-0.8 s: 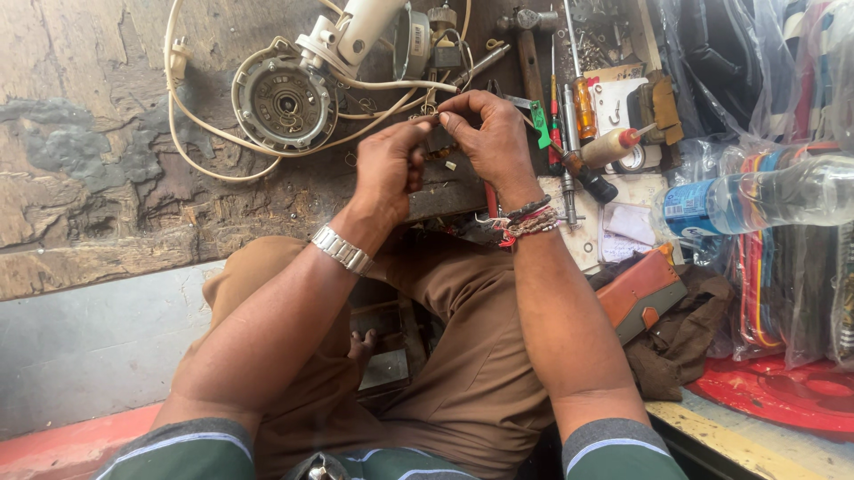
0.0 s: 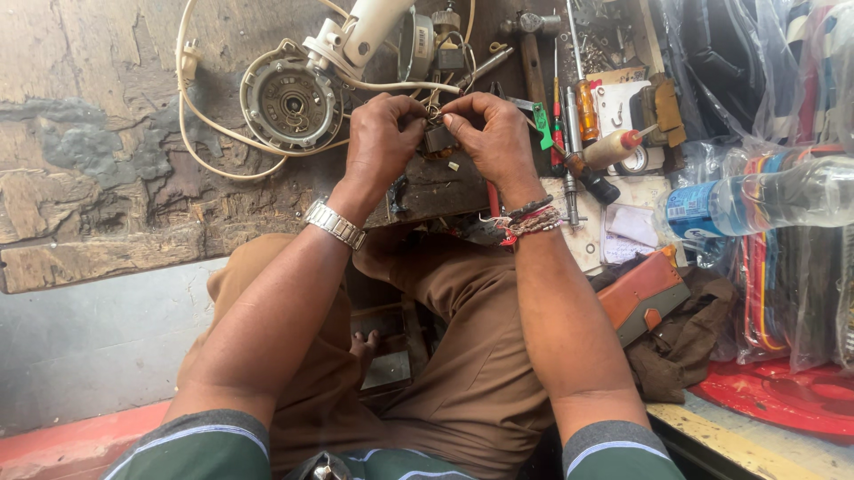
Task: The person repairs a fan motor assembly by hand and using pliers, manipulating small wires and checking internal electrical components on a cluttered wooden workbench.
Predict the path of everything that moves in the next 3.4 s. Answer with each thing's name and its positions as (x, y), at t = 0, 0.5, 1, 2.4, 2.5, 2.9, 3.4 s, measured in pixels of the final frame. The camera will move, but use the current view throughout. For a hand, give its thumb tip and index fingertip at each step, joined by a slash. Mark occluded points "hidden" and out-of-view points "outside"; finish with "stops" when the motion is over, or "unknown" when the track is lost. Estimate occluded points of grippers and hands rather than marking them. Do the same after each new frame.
left hand: (423, 120)/(422, 107) (425, 121)/(426, 117) (423, 119)/(422, 111) (442, 165)/(441, 112) stops
right hand: (448, 119)/(446, 110) (448, 120)/(447, 112) (448, 118)/(447, 111) (474, 126)/(475, 114) (476, 120)/(476, 110) (467, 134)/(472, 128) (465, 136)/(470, 131)

